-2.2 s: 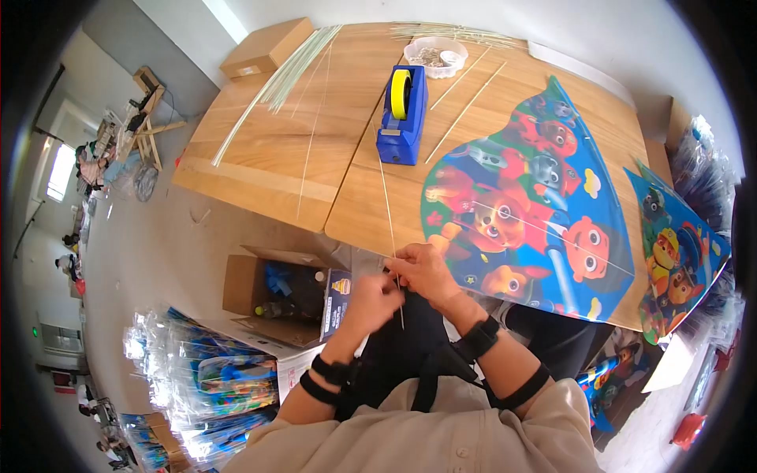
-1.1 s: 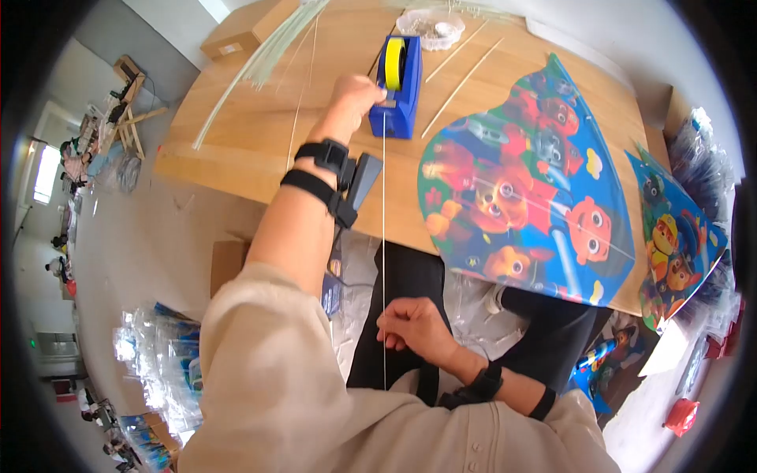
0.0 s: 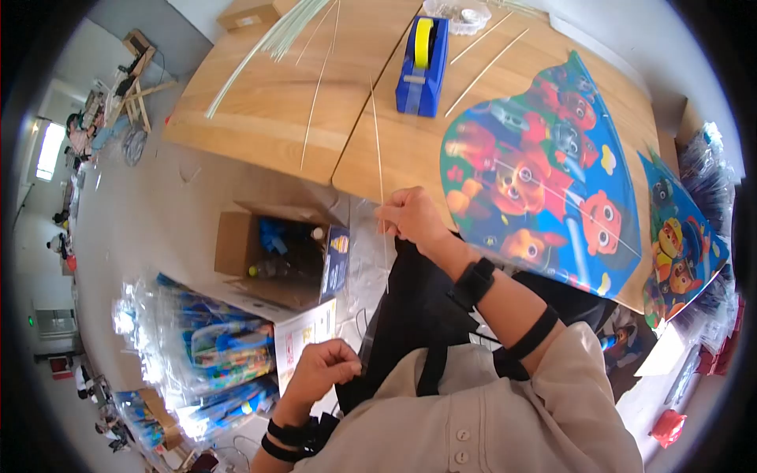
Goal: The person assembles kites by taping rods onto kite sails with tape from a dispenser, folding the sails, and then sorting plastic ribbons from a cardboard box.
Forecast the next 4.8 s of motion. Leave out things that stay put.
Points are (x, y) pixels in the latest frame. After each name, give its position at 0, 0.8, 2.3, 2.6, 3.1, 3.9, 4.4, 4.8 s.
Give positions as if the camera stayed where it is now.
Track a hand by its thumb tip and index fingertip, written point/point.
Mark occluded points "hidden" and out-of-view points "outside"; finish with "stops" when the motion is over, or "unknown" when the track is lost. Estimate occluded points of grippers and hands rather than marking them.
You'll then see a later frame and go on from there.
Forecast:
thin wooden measuring stick: (381, 177) (485, 150) stops
long strip of clear tape: (386, 260) (376, 217) (552, 254) (583, 247) (594, 219) (576, 209) stops
left hand: (356, 366)/(356, 366) (337, 353)/(335, 353) (391, 251)/(387, 249) (468, 185)/(468, 183) (504, 155)/(504, 156) (497, 158)/(497, 158) stops
right hand: (380, 211)/(384, 220) (420, 92)/(415, 91) (646, 248)/(648, 252) (644, 277)/(643, 280) (646, 262)/(645, 265) stops

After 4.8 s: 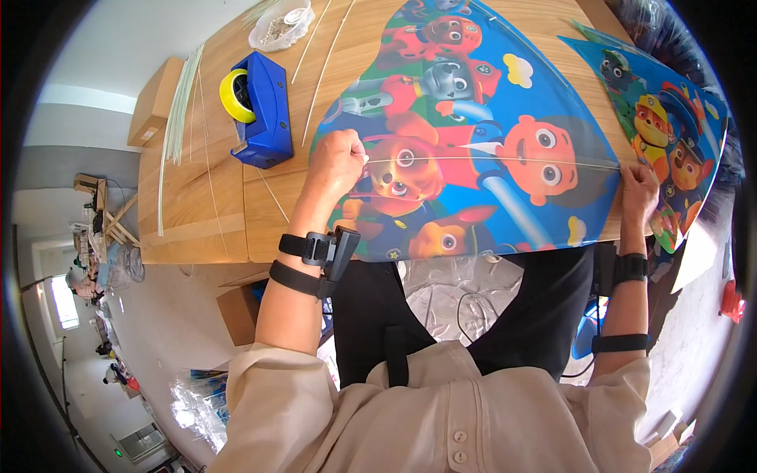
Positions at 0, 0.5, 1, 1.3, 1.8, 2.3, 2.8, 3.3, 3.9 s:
blue cartoon-printed kite sail: (461, 142) (461, 142) (461, 142) (461, 142) (461, 142) (477, 118) (479, 109) (485, 104) (483, 101)
thin pale kite rod: (487, 158) (487, 158) (487, 158) (487, 158) (487, 158) (583, 155) (552, 152) (558, 152) (552, 154)
long strip of clear tape: (491, 158) (492, 158) (495, 158) (509, 159) (517, 160) (616, 165) (602, 167) (613, 171) (609, 173)
left hand: (363, 155)/(359, 157) (363, 156)/(358, 155) (355, 158)/(339, 153) (452, 194)/(436, 146) (603, 211)/(609, 161) (623, 148)/(634, 131) (630, 174)/(627, 166) (635, 171)/(638, 167) (635, 173)/(638, 168)
right hand: (625, 166)/(629, 170) (625, 165)/(629, 170) (625, 167)/(630, 171) (625, 169)/(628, 174) (629, 173)/(629, 176) (639, 169)/(641, 172) (635, 177)/(638, 175) (645, 184)/(653, 178) (642, 171)/(634, 176)

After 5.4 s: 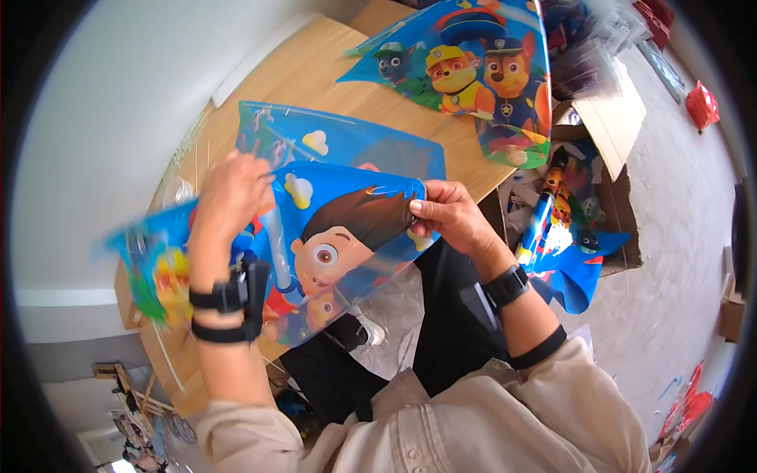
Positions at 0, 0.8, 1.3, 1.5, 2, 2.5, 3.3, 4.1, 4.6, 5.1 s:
blue cartoon-printed kite sail: (296, 242) (273, 266) (266, 266) (267, 266) (268, 266) (278, 266) (288, 243) (288, 234) (289, 237) (295, 240)
short piece of clear tape: hidden (176, 291) (188, 306) (195, 312) (196, 316) (235, 273) (404, 195) (405, 193) (401, 192) (400, 202)
left hand: (268, 180)/(263, 177) (172, 290)/(175, 291) (184, 302)/(183, 305) (183, 307)/(180, 309) (195, 318)/(196, 320) (232, 273)/(232, 276) (405, 187)/(400, 187) (396, 204)/(391, 197) (397, 201)/(390, 196) (402, 215)/(397, 184)
right hand: (412, 203)/(411, 207) (404, 200)/(411, 207) (402, 200)/(413, 207) (404, 201)/(414, 207) (404, 200)/(412, 206) (400, 205)/(405, 201) (402, 207)/(399, 204) (402, 212)/(400, 211) (409, 200)/(410, 189) (400, 204)/(405, 214)

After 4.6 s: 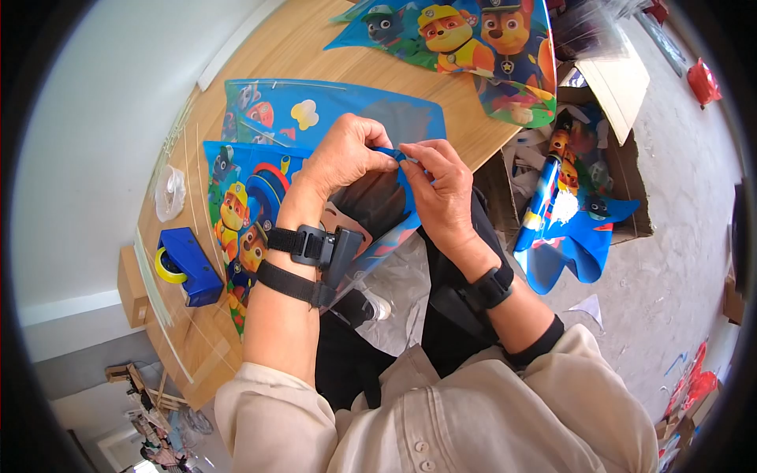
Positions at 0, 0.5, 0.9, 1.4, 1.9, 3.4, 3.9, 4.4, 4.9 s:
blue cartoon-printed kite sail: (278, 210) (285, 213) (308, 190) (315, 126) (471, 15) (446, 28) stops
thin pale kite rod: (203, 197) (203, 197) (203, 197) (203, 197) (203, 197) (231, 179) (322, 217) (321, 209) (328, 198)
left hand: (395, 164)/(387, 159) (401, 178)/(394, 145) (292, 251)/(284, 247) (333, 216)/(335, 166) (300, 261)/(290, 248) (223, 258)/(221, 258) (254, 283)/(252, 280) (252, 274)/(252, 272) (260, 262)/(256, 261)
right hand: (408, 162)/(409, 149) (399, 167)/(404, 178) (456, 97)/(455, 111) (325, 192)/(335, 147) (522, 14)/(519, 8) (409, 199)/(405, 194) (364, 188)/(359, 177) (336, 189)/(333, 182) (331, 188)/(333, 183)

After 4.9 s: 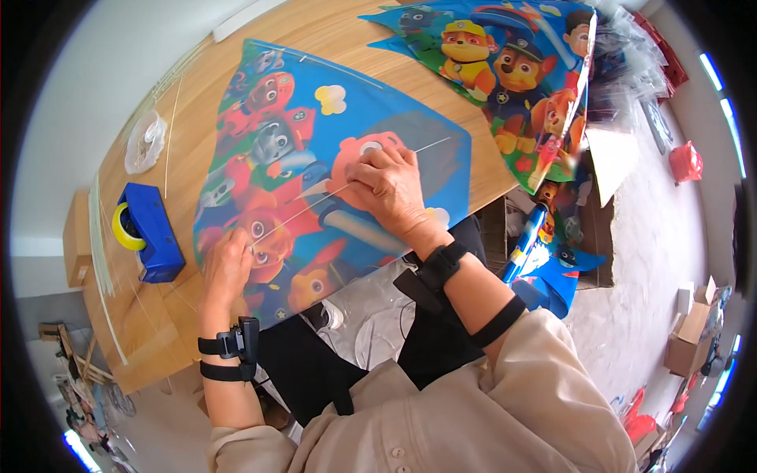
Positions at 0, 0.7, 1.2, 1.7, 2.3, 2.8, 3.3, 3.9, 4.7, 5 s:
thin wooden measuring stick: (181, 313) (181, 313) (181, 313) (181, 313) (201, 335) (210, 370) (216, 371) (225, 381) (187, 344) (204, 340)
long strip of clear tape: hidden hidden hidden hidden hidden hidden (136, 277) (138, 310) (252, 418) (222, 377)
left hand: (243, 247)/(240, 245) (258, 235)/(256, 231) (259, 233)/(254, 229) (228, 291)/(222, 296) (240, 351)/(247, 359) (209, 394)/(218, 403) (132, 284)/(138, 287) (143, 316)/(145, 324) (289, 470)/(289, 469) (283, 468)/(285, 467)
right hand: (354, 184)/(356, 180) (359, 182)/(358, 180) (353, 187)/(356, 177) (364, 179)/(363, 169) (252, 360)/(252, 352) (268, 411)/(274, 412) (276, 423)/(281, 425) (272, 420)/(279, 422) (225, 384)/(231, 386) (204, 325)/(211, 327)

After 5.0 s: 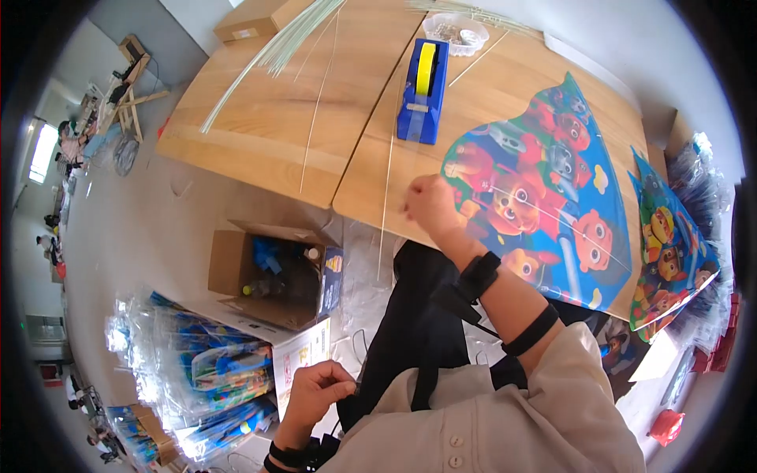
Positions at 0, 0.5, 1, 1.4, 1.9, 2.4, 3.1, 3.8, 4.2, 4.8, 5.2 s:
long strip of clear tape: (390, 254) (386, 242) (382, 241) (377, 246) (501, 264) (576, 265) (588, 236) (573, 228) stops
left hand: (352, 385)/(348, 385) (344, 381)/(342, 379) (338, 375)/(337, 374) (335, 374)/(333, 373) (357, 318)/(357, 318) (480, 215)/(479, 216) (509, 182)/(508, 183) (496, 184)/(495, 184) (497, 182)/(495, 181) (500, 178)/(497, 178) (498, 175)/(495, 173)
right hand: (404, 198)/(407, 207) (420, 119)/(420, 119) (414, 124)/(418, 135) (409, 133)/(415, 135) (606, 210)/(608, 212) (632, 285)/(632, 290) (638, 275)/(637, 278) stops

